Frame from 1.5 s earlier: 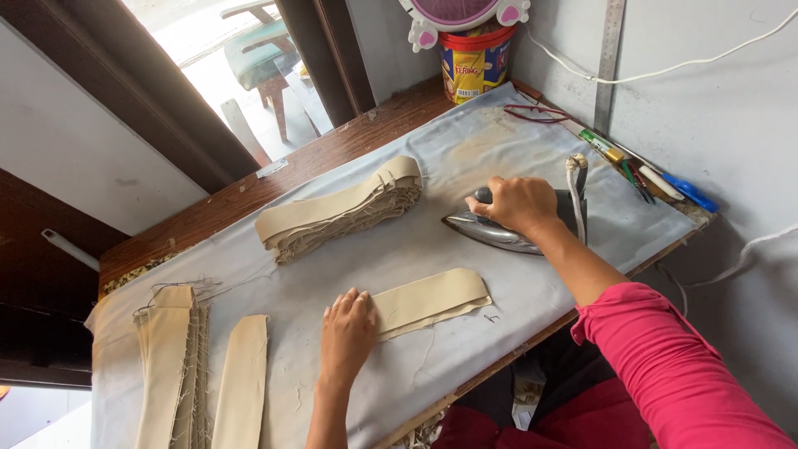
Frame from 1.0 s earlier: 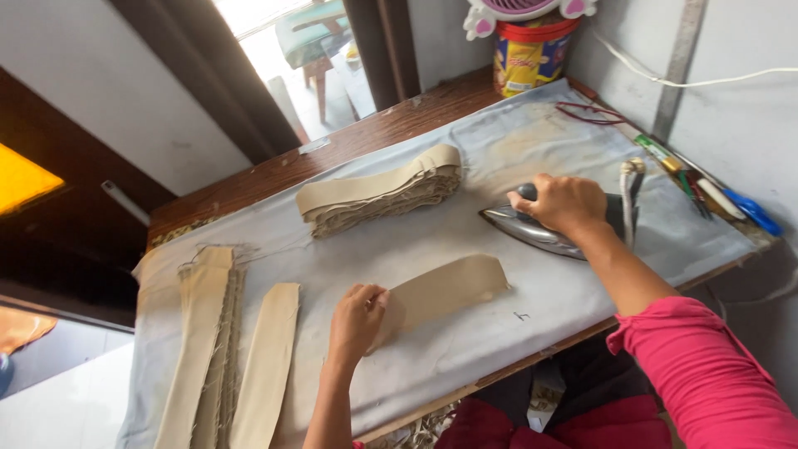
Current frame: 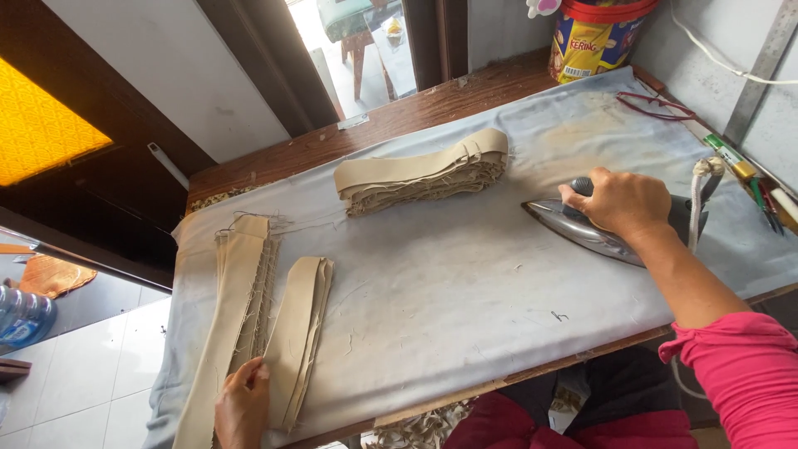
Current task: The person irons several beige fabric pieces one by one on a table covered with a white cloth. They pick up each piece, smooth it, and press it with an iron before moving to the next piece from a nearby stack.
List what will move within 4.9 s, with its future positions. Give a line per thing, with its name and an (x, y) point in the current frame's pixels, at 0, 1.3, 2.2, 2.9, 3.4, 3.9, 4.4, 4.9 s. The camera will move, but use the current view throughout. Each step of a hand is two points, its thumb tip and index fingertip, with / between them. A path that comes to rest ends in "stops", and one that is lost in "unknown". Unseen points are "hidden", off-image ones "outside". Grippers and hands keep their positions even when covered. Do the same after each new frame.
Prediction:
electric iron: (614, 227) (622, 219) (616, 219) (561, 277) (459, 264) (438, 275) (437, 284) (438, 274)
beige fabric piece: (294, 337) (311, 313) stops
beige fabric piece: (421, 165) (447, 163) (487, 276) (462, 284) (517, 276) stops
left hand: (263, 368)/(263, 359) (407, 162)/(401, 162) (409, 282)/(388, 269) (404, 298)/(401, 288) (399, 346)/(393, 330) (395, 362)/(399, 355) stops
right hand: (565, 191)/(604, 195) (573, 184)/(607, 188) (569, 185)/(605, 185) (508, 256)/(545, 251) (408, 249)/(441, 241) (389, 267)/(421, 257) (381, 275)/(420, 267) (383, 255)/(414, 258)

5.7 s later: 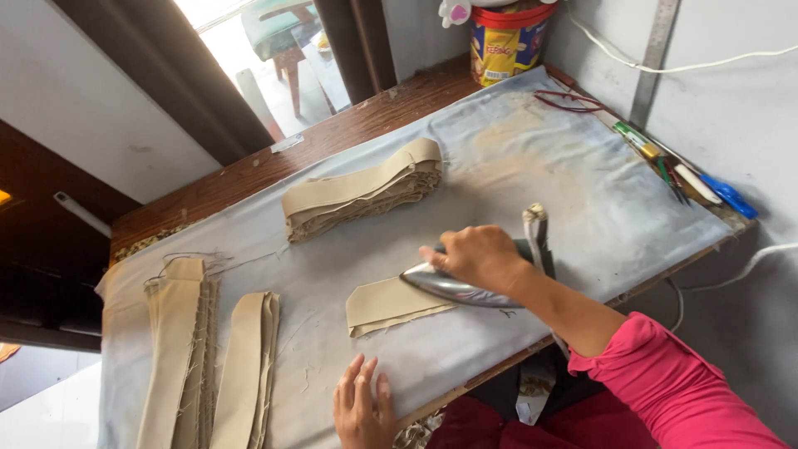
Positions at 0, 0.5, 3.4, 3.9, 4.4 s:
electric iron: (479, 277) (518, 276) (421, 291) (422, 293) (413, 284)
left hand: (379, 376)/(374, 364) (389, 388)/(390, 375) unknown
right hand: (424, 253)/(457, 260) (468, 260)/(506, 260) (373, 277)/(403, 272) (371, 276)/(401, 271) (359, 271)/(393, 270)

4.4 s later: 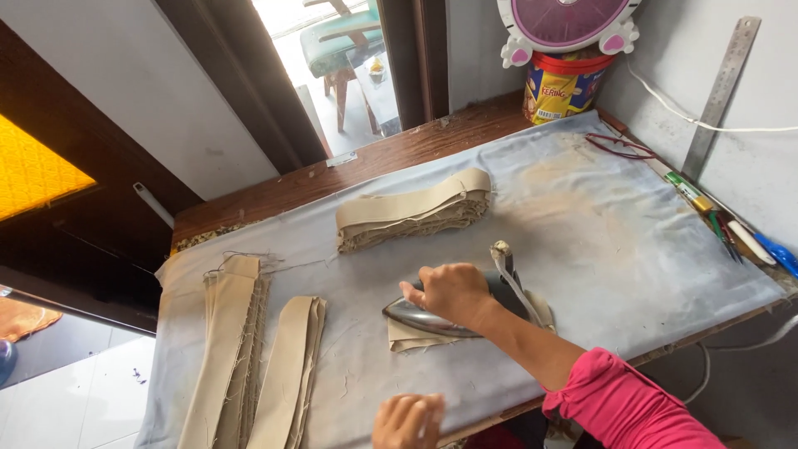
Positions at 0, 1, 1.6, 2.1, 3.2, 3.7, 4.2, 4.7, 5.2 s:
electric iron: (455, 309) (457, 332) (553, 310) (540, 314) (602, 270) (603, 271) (601, 271) (600, 254) (600, 256)
beige fabric piece: (426, 337) (426, 337) (426, 337) (426, 337) (500, 316) (373, 326) (274, 385) (293, 361) (293, 361)
left hand: (438, 407)/(442, 404) (388, 386)/(387, 378) (427, 351)/(411, 322) (392, 351)/(385, 332) (438, 318)/(446, 303) (340, 332)/(346, 323) (244, 404)/(241, 394) (336, 246)/(335, 242) (349, 223)/(331, 221)
right hand: (404, 290)/(436, 294) (404, 310)/(435, 312) (506, 283)/(544, 290) (489, 295)/(526, 293) (558, 230)/(584, 236) (559, 229)/(590, 243) (556, 228)/(591, 246) (556, 218)/(577, 226) (557, 220)/(580, 229)

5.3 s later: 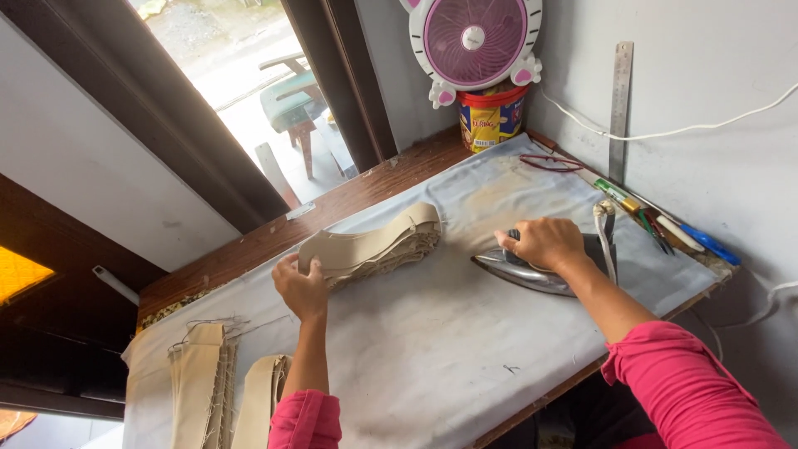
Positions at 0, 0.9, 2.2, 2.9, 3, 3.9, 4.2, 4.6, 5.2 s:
electric iron: (546, 264) (543, 260) (543, 260) (543, 260) (543, 260) (447, 343) (393, 349) (379, 366) (383, 374)
beige fabric piece: (368, 243) (438, 322) (413, 360) (421, 360) (424, 358) (452, 338) stops
left hand: (314, 263)/(297, 259) (407, 344)/(411, 336) (351, 396)/(345, 378) (359, 401)/(355, 382) (361, 400)/(358, 382) outside/(354, 444) outside/(363, 441) stops
right hand: (496, 237)/(522, 240) (447, 332)/(443, 312) (474, 391)/(465, 339) (505, 351)/(484, 347) (509, 344)/(492, 346) (408, 353)/(421, 329) (349, 363)/(370, 334) (332, 390)/(354, 357) (334, 394)/(360, 363)

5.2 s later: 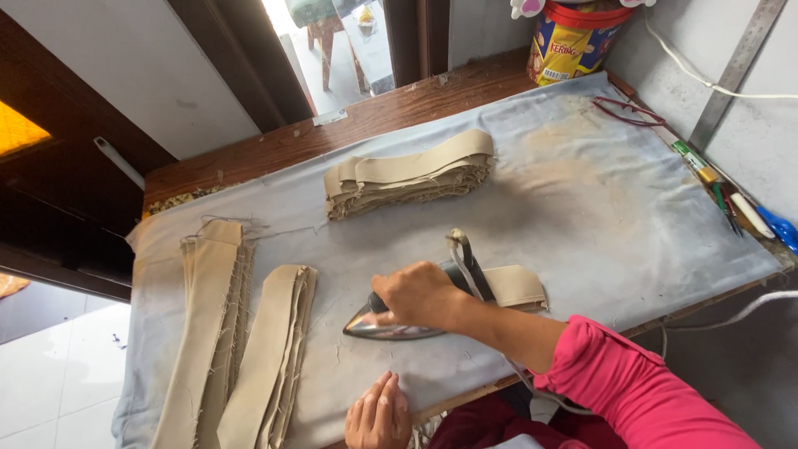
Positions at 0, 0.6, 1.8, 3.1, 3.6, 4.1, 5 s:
electric iron: (416, 309) (420, 295) (443, 273) (574, 285) (518, 304) (439, 297) (421, 316)
left hand: (390, 388)/(396, 377) (392, 389)/(397, 377) (388, 385)/(392, 374) (418, 350)/(401, 321) (415, 368)/(401, 340) (408, 381)/(410, 372) (415, 387)/(415, 392)
right hand: (366, 321)/(396, 295) (370, 301)/(402, 286) (390, 272)/(422, 256) (521, 272)/(563, 264) (467, 295)/(506, 282) (388, 298)/(424, 284) (372, 325)/(403, 304)

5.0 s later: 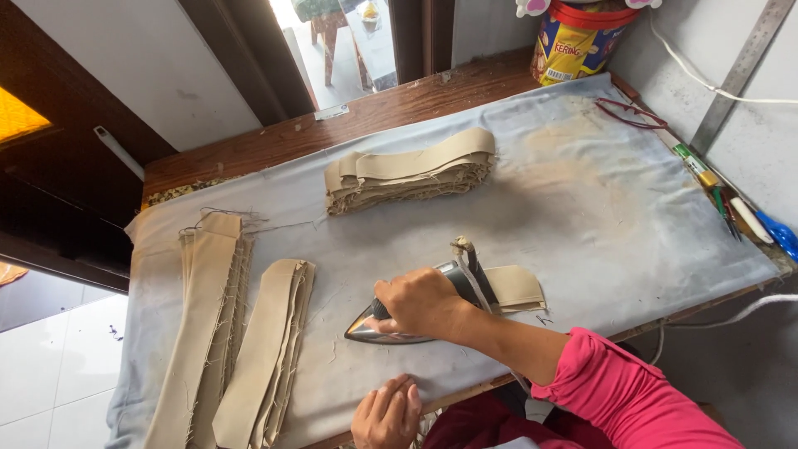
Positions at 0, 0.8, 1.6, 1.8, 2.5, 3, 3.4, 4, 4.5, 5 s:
electric iron: (418, 313) (417, 311) (417, 312) (417, 311) (430, 307) (494, 290) (546, 282) (550, 304) (505, 292) (462, 290)
right hand: (369, 321)/(400, 301) (368, 322)/(399, 301) (367, 321)/(399, 302) (367, 321)/(399, 300) (375, 309)/(411, 291) (436, 284)/(474, 270) (487, 260)/(533, 255) (489, 293)/(534, 283) (448, 285)/(489, 274) (405, 286)/(443, 273)

